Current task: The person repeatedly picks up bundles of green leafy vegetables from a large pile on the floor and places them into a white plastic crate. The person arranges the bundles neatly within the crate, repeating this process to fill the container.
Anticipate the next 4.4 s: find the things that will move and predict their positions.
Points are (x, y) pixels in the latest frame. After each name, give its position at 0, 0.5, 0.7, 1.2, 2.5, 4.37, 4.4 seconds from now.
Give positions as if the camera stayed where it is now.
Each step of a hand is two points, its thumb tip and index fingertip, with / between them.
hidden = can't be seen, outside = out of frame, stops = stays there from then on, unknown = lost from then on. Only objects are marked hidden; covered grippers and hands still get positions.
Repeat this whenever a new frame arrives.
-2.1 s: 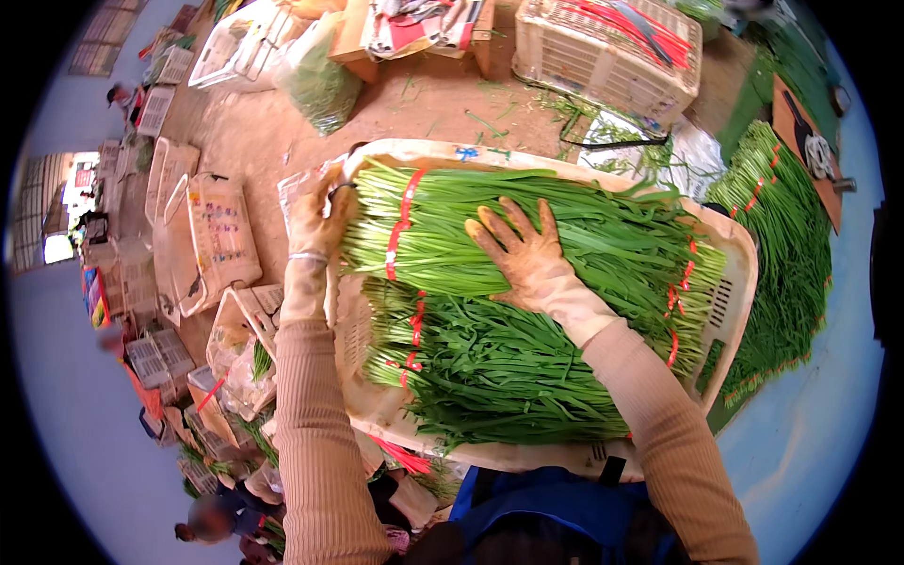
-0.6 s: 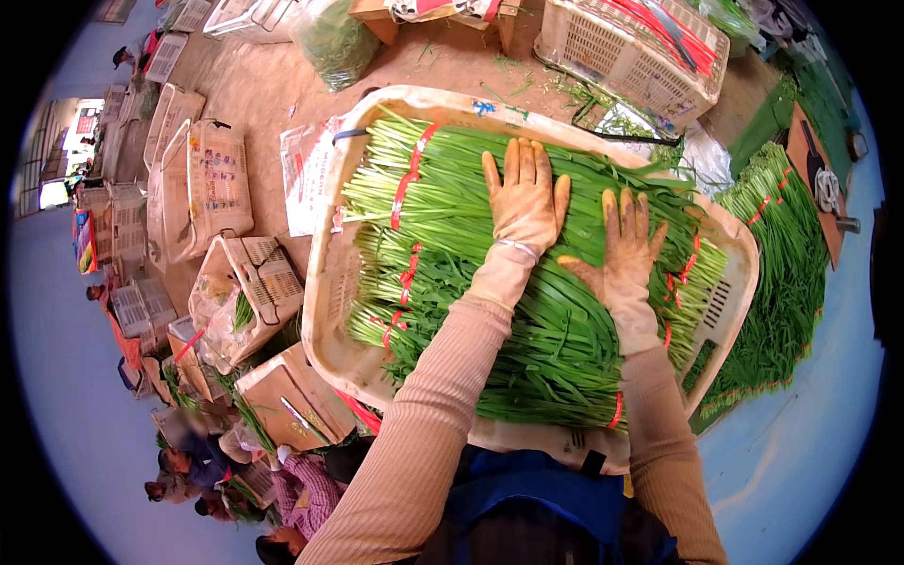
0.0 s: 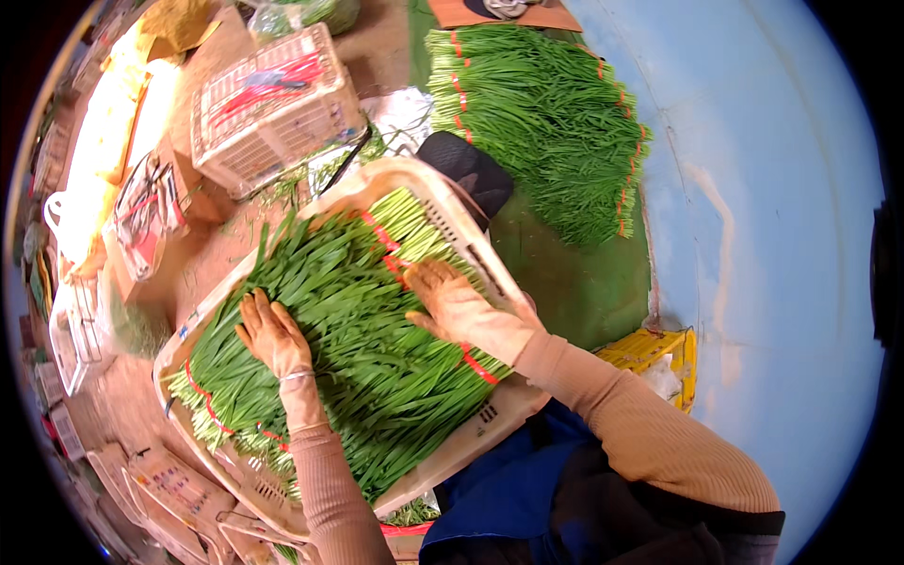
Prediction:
dark metal crate handle: hidden hidden hidden (404, 200) (459, 202) (552, 268) (514, 250)
left hand: (275, 305)/(257, 290) (399, 250)/(381, 237) (439, 257)/(384, 264) (447, 261)/(415, 258) (492, 428)/(486, 415) (513, 399)/(509, 396) (511, 399)/(508, 396)
right hand: (409, 318)/(410, 270) (581, 252)/(572, 229) (620, 248)/(616, 242) (638, 240)/(632, 241) (466, 239)/(470, 260) (502, 235)/(505, 244) (499, 246)/(503, 253)

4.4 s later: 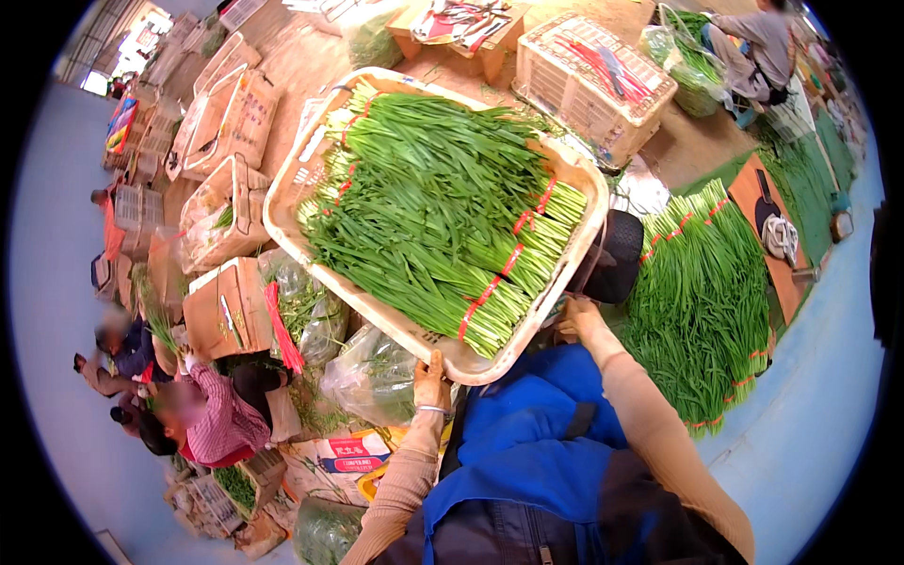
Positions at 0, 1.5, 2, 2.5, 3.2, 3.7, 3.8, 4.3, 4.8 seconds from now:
bundle of green chives with red tie: hidden (730, 356) (730, 357) (733, 354) (749, 359) (729, 377) (673, 416) (560, 478) (516, 466)
bundle of green chives with red tie: hidden (700, 405) (704, 399) (700, 406) (755, 454) (704, 420) (663, 450) (600, 501) (559, 494)
dark metal crate handle: (565, 304) (662, 279) hidden hidden hidden hidden hidden hidden hidden
left hand: (434, 349)/(435, 350) (647, 337)/(647, 322) (726, 371)/(749, 361) (733, 367)/(752, 355) (778, 339)/(773, 351) (759, 414)/(760, 374) (721, 440)/(709, 405) (584, 485)/(589, 453) (531, 474)/(546, 441)
right hand: (564, 303)/(559, 310) (701, 426)/(692, 426) (697, 412)/(715, 403) (710, 408)/(696, 412) (749, 468)/(758, 457) (725, 429)/(725, 399) (677, 460)/(673, 434) (685, 458)/(693, 436) (633, 437)/(636, 431)

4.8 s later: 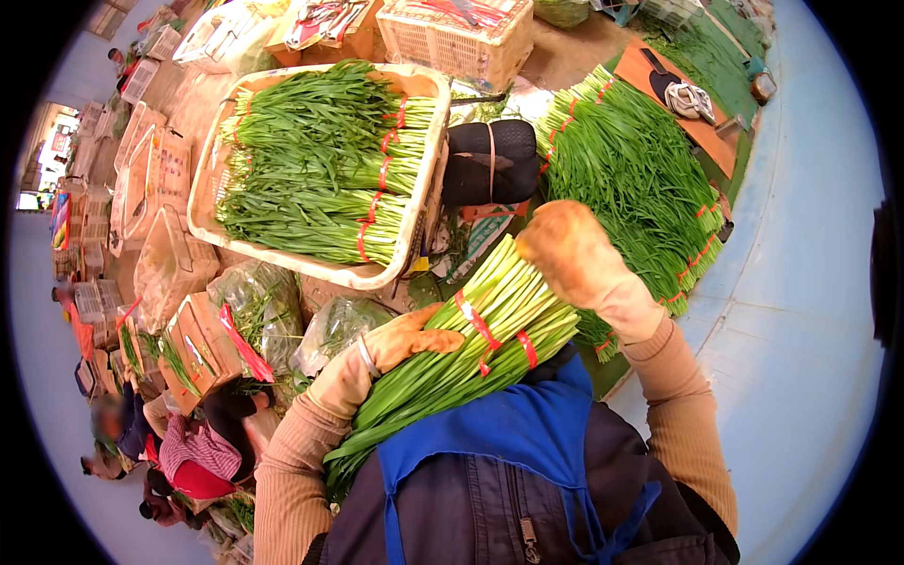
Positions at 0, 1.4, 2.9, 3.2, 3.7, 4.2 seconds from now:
bundle of green chives with red tie: (441, 350) (451, 334) (253, 189) (264, 190) (268, 190) (257, 187)
bundle of green chives with red tie: (494, 364) (513, 338) (268, 151) (276, 154) (270, 151) (262, 144)
left hand: (442, 340)/(455, 307) (435, 330)/(458, 308) (226, 189)/(235, 176) (240, 190)/(246, 181) (246, 197)/(254, 192) (236, 192)/(247, 185)
right hand: (531, 252)/(524, 238) (581, 320)/(561, 301) (224, 137)/(239, 115) (227, 156)/(235, 126) (232, 162)/(237, 132) (235, 180)/(233, 132)

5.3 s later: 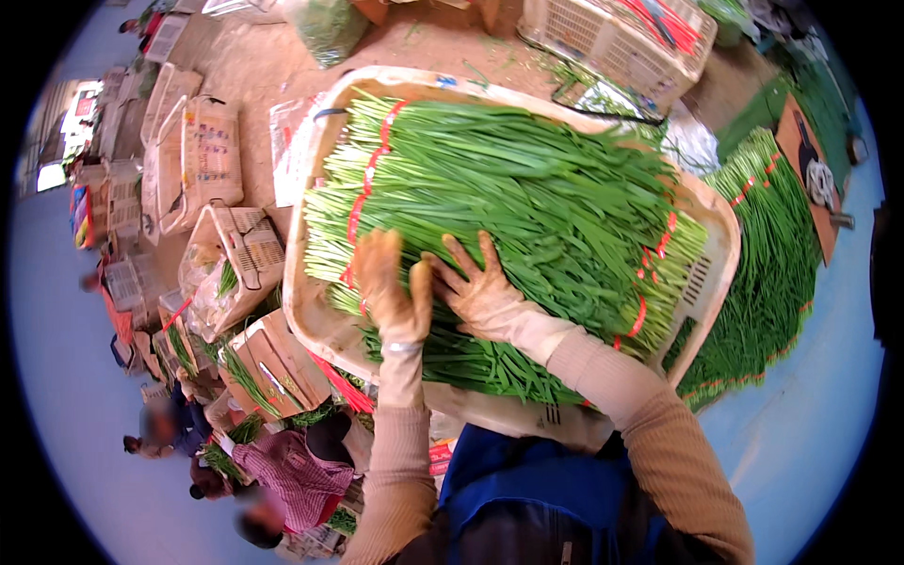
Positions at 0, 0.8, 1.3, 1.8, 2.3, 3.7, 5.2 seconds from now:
bundle of green chives with red tie: (445, 268) (440, 272) (440, 272) (440, 272) (445, 293) (419, 300) hidden
left hand: (418, 266)/(392, 235) (449, 240)/(441, 207) (453, 241)/(445, 206) (459, 243)/(449, 210) (345, 257)/(350, 266) (314, 268)/(327, 260) (641, 368)/(621, 358)
right hand: (459, 323)/(431, 272) (489, 333)/(461, 305) (460, 335)/(451, 257) (477, 327)/(482, 241) (481, 325)/(480, 238) (420, 346)/(400, 316) (756, 368)/(747, 366)

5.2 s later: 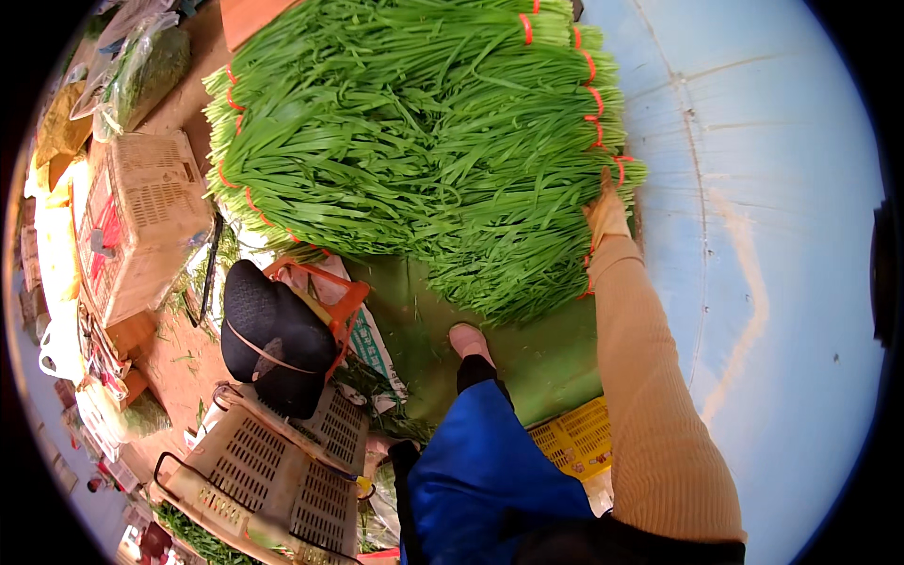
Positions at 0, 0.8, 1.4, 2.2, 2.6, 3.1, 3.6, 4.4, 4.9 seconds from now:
bundle of green chives with red tie: hidden hidden (266, 546) (266, 546) (266, 546) (266, 546) (266, 546) (266, 546) (229, 518)
bundle of green chives with red tie: (565, 191) (566, 189) (334, 535) outside hidden outside outside outside outside
left hand: (299, 558)/(286, 559) (313, 555)/(305, 562) (333, 562)/(261, 544) outside unknown
right hand: (608, 172)/(601, 178) (594, 172)/(595, 162) (406, 541)/(335, 483) unknown

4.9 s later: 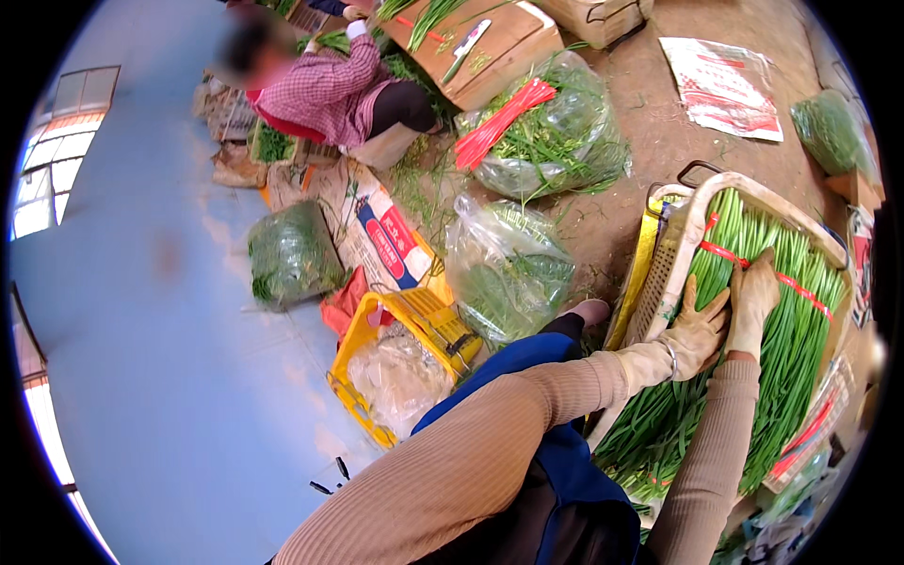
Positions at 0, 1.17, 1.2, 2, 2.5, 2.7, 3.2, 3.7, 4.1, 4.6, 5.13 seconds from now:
bundle of green chives with red tie: (749, 318) (720, 321) (719, 320) (705, 312) (696, 307) (702, 304) (723, 328) (732, 320) stops
bundle of green chives with red tie: (699, 318) (675, 317) (676, 316) (646, 298) (640, 289) (637, 276) (683, 301) stops
left hand: (715, 360)/(732, 321) (711, 277)/(689, 238) (711, 276)/(689, 238) (697, 261)/(682, 223) (695, 251)/(693, 244) (694, 250)/(686, 227) (685, 379)/(725, 347) (695, 382)/(727, 362) (680, 394)/(707, 385) (682, 395)/(705, 388) (667, 411)/(694, 402)
right hand: (741, 259)/(770, 254) (741, 265)/(782, 249) (740, 263)/(782, 248) (723, 248)/(765, 229) (727, 243)/(752, 224) (726, 243)/(759, 226) (747, 282)/(772, 284) (779, 378)/(799, 386) (766, 386)/(783, 390) (694, 406)/(724, 407) (581, 520)/(602, 521)

